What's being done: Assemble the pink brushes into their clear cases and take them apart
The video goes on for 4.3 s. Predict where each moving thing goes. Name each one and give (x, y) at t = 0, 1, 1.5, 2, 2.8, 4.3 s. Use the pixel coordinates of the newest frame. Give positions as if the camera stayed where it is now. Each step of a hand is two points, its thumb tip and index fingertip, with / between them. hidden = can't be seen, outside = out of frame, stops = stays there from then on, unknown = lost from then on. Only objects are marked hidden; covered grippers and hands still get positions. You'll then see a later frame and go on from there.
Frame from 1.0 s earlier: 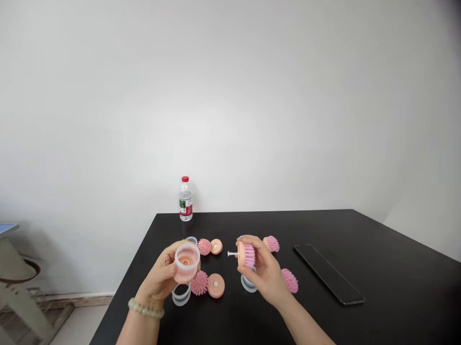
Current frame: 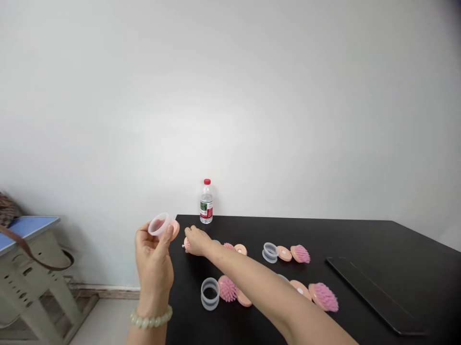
clear plastic case: (161, 225) (216, 267) (219, 268) (172, 246) (173, 242) (172, 243)
peach round lid: (174, 229) (225, 268) (231, 282) (227, 269) (186, 258) (193, 252)
left hand: (171, 222)/(159, 222) (222, 266)/(218, 256) (224, 264)/(221, 270) (176, 245)/(169, 234) (169, 252)/(171, 237) (167, 255)/(166, 237)
right hand: (183, 247)/(184, 237) (220, 281)/(220, 261) (221, 293)/(223, 258) (226, 267)/(227, 265) (191, 258)/(190, 264) (207, 238)/(198, 231)

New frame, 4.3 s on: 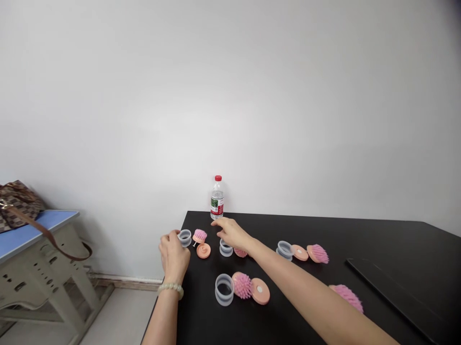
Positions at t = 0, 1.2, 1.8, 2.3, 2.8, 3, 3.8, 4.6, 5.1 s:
clear plastic case: (285, 251) (285, 251) (282, 248) (292, 271) (287, 269) (287, 269) (289, 271) (294, 275) (292, 276)
left hand: (179, 249)/(179, 232) (273, 265)/(276, 252) (289, 269)/(293, 255) (296, 277)/(292, 257) (300, 274)/(287, 257) (301, 274)/(288, 257) (304, 279)/(288, 259) (306, 279)/(295, 261) (303, 282)/(293, 262)
right hand: (219, 234)/(210, 227) (376, 281)/(365, 262) (286, 255)/(279, 243) (291, 277)/(291, 262) (334, 248)/(330, 236) (376, 248)/(368, 235) (452, 299)/(440, 299) (368, 251)/(369, 249) (443, 259)/(430, 252)

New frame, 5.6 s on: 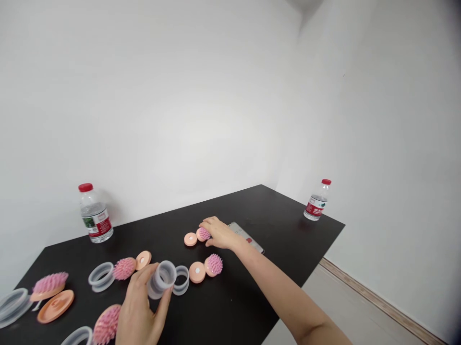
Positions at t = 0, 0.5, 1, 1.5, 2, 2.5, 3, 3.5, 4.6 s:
pink brush head: (203, 234) (202, 229) (173, 262) (171, 268) (171, 270) (173, 271) (172, 270) (177, 270) (171, 269)
left hand: (168, 281)/(160, 265) (162, 281)/(157, 265) (160, 282)/(155, 264) (165, 287)/(163, 266) (169, 288)/(165, 268) (169, 283)/(168, 270) (170, 282)/(165, 273) (172, 288)/(168, 272) (172, 285)/(161, 270)
right hand: (207, 244)/(198, 228) (203, 236)/(198, 225) (173, 272)/(169, 249) (173, 279)/(169, 254) (174, 284)/(169, 255) (176, 286)/(169, 258) (172, 285)/(171, 260) (173, 271)/(175, 264) (174, 284)/(172, 247)

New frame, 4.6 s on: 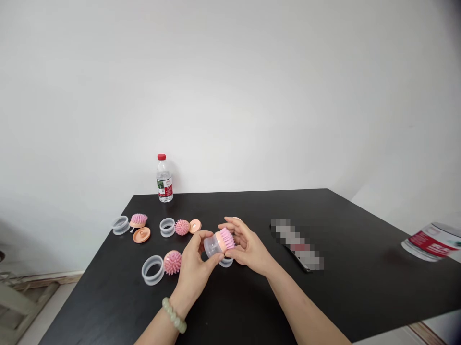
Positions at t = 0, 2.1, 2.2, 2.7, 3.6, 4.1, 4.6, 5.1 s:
pink brush head: (224, 240) (214, 240) (213, 241) (207, 241) (200, 242) (203, 244) stops
peach round lid: hidden (236, 222) (233, 223) (239, 222) (224, 236) (227, 241) (226, 246) (227, 253)
left hand: (223, 253)/(214, 237) (220, 251)/(210, 228) (220, 251)/(210, 230) (220, 249)/(205, 229) (217, 247)/(207, 232) (218, 248)/(209, 239) (219, 248)/(214, 241) (217, 244)/(218, 244)
right hand: (224, 253)/(224, 222) (240, 226)/(231, 215) (239, 226)/(227, 218) (239, 225)/(233, 223) (225, 247)/(223, 230) (223, 258)/(226, 229) (220, 262)/(220, 234) (226, 255)/(218, 242)

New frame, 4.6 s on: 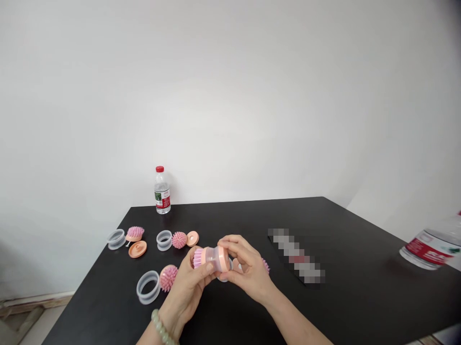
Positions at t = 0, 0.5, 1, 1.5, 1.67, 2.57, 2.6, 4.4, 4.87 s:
clear plastic case: (212, 259) (212, 263) (216, 258) (216, 256) (214, 254) (216, 256) (216, 256) hidden (245, 201)
pink brush head: (200, 258) (199, 260) (203, 260) (203, 259) (201, 257) (202, 259) (202, 259) (246, 195) (245, 197)
peach round lid: (223, 259) (223, 266) (226, 258) (225, 256) (222, 253) (224, 254) (224, 254) (244, 203) (245, 204)
left hand: (216, 261)/(211, 254) (214, 257)/(216, 257) (224, 272)/(210, 253) (222, 270)/(207, 249) stops
right hand: (217, 275)/(217, 246) (224, 269)/(215, 255) (233, 280)/(222, 244) (225, 263)/(223, 232) (221, 263)/(220, 237) (219, 260)/(215, 249) (220, 259)/(215, 250) (241, 198)/(242, 190) (181, 255)/(174, 232)

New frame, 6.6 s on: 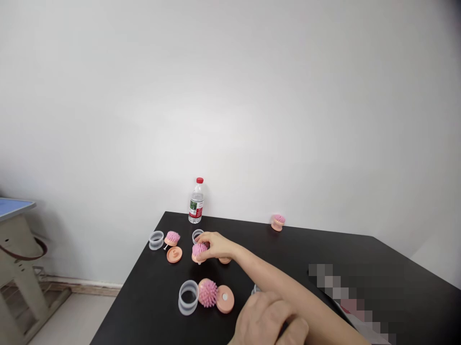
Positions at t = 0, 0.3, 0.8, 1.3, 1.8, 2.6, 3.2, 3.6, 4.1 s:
pink brush head: (200, 252) (200, 250) (226, 239) (263, 285) (264, 266) (264, 272) (262, 272) (263, 273) (265, 277)
clear plastic case: (197, 237) (195, 238) (218, 228) (236, 253) (243, 267) (242, 273) (244, 271) (244, 272) (246, 282)
right hand: (198, 262)/(196, 249) (198, 261)/(198, 250) (224, 248)/(223, 239) (261, 300)/(255, 274) (261, 276)/(258, 254) (261, 286)/(257, 261) (256, 282)/(257, 264) (258, 287)/(256, 261) (265, 292)/(256, 263)

